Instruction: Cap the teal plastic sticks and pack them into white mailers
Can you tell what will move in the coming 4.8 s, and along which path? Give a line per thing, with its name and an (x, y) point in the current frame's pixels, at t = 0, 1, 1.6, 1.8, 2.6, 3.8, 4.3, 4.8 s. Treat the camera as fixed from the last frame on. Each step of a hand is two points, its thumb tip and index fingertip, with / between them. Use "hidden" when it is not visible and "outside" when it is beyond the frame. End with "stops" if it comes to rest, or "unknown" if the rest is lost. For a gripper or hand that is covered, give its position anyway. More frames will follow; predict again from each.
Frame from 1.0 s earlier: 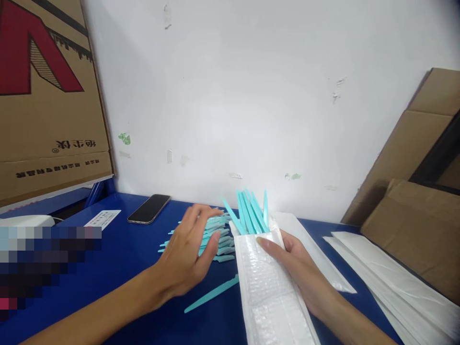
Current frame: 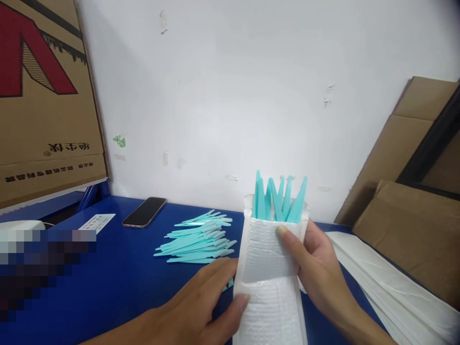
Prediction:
white bubble mailer: (270, 286) (244, 263) (243, 274) (246, 285) (229, 287) (235, 294) (243, 302) (412, 253)
bunch of teal plastic sticks: (277, 206) (282, 195) hidden hidden hidden hidden hidden hidden
left hand: (250, 301)/(263, 265) (238, 270)/(249, 235) (240, 260)/(247, 228) (243, 261)/(249, 238) (229, 244)/(221, 220) (231, 253)/(227, 227) (235, 270)/(241, 238) (226, 255)/(241, 236)
right hand: (279, 229)/(273, 215) (287, 190)/(267, 178) (273, 213)/(270, 193) (266, 224)/(263, 213) (268, 246)/(253, 231) (274, 238)/(261, 237) (268, 261)/(264, 264) (379, 152)/(393, 191)

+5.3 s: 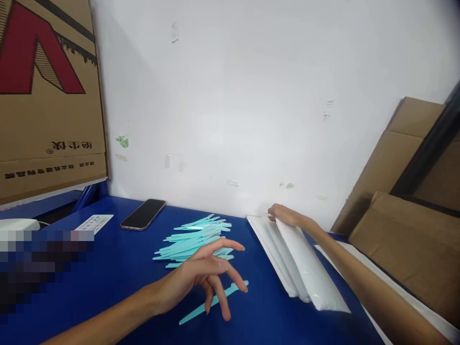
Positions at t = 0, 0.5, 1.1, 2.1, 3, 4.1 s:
teal plastic stick: (214, 301) (214, 301) (232, 289) hidden hidden hidden
bunch of teal plastic sticks: (181, 252) (181, 252) (181, 252) (213, 268) (227, 253) (228, 261)
left hand: (232, 263)/(246, 252) (234, 264)/(246, 259) (216, 299)/(220, 294) (208, 277)/(206, 266) (231, 252)/(224, 266) (226, 251)/(237, 261)
right hand: (263, 214)/(263, 210) (262, 220)/(262, 213) (267, 209)/(263, 211) (258, 275)/(252, 280) (260, 284)/(243, 271) (244, 278)/(233, 257)

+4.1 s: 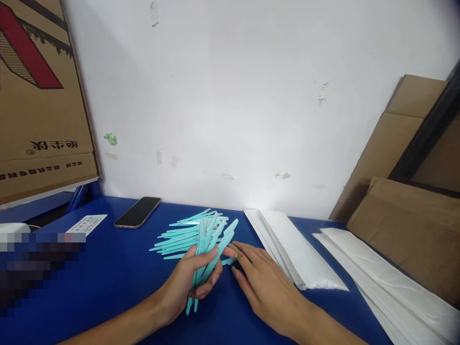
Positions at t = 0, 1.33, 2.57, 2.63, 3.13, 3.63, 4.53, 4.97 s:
bunch of teal plastic sticks: (206, 257) (207, 259) (203, 244) (203, 243) (202, 252) (197, 239) (190, 239) (198, 250)
right hand: (239, 270)/(228, 250) (234, 276)/(237, 276) (243, 256)/(239, 247) (243, 257)/(237, 248) (241, 266)/(232, 260) (239, 270)/(230, 270) stops

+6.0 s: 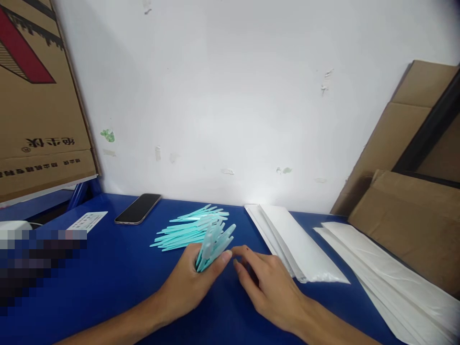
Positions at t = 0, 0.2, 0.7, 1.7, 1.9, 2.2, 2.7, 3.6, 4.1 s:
bunch of teal plastic sticks: (212, 255) (214, 257) (219, 263) (218, 268) (219, 273) (219, 272) (220, 273) (222, 277) (220, 269)
right hand: (240, 265)/(229, 254) (249, 270)/(250, 225) (238, 308)/(233, 247) (242, 266)/(251, 221) (240, 249)/(235, 233) (234, 250)/(234, 281) (241, 245)/(237, 264) (236, 250)/(232, 266) (237, 255)/(231, 258)

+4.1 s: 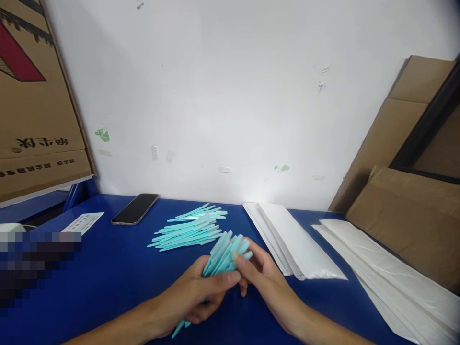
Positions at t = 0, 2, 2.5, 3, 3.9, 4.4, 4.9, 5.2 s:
bunch of teal plastic sticks: (218, 268) (210, 250) (191, 236) (167, 215) (203, 251) (205, 254) stops
white bubble mailer: (386, 265) hidden hidden (221, 297) (231, 303) stops
left hand: (242, 266)/(229, 283) (228, 251)/(217, 257) (212, 229)/(194, 253) (190, 215)/(173, 232) (198, 240)/(196, 242) (197, 247)/(195, 249) (194, 249)/(195, 251) (198, 251)/(196, 253)

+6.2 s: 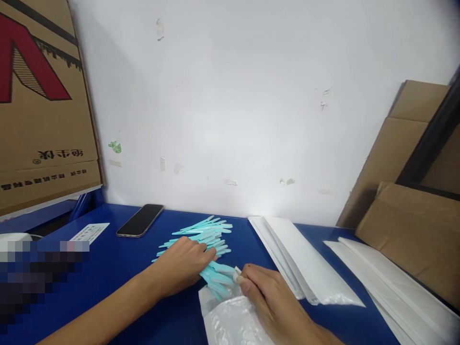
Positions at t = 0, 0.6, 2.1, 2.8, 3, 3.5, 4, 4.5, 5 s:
bunch of teal plastic sticks: (211, 273) (215, 292) (217, 293) (214, 283) (214, 288) (215, 274) (235, 243) (254, 216) hidden
white bubble mailer: (236, 324) (242, 329) (244, 339) (244, 336) (246, 335) (252, 331) (269, 315) (274, 296) (241, 263)
left hand: (208, 257)/(205, 261) (213, 273)/(210, 279) (205, 267)/(236, 252) (218, 258)/(226, 242) (218, 258)/(227, 253) (200, 244)/(234, 233) (212, 245)/(226, 232) (251, 287)/(260, 303) (225, 257)/(235, 240)
right hand: (239, 277)/(249, 299) (241, 266)/(240, 276) (241, 271)/(238, 267) (246, 269)/(239, 261) (246, 269)/(240, 260) (254, 260)/(249, 249) (281, 241)/(280, 231) (306, 237)/(308, 219) (265, 277)/(266, 233)

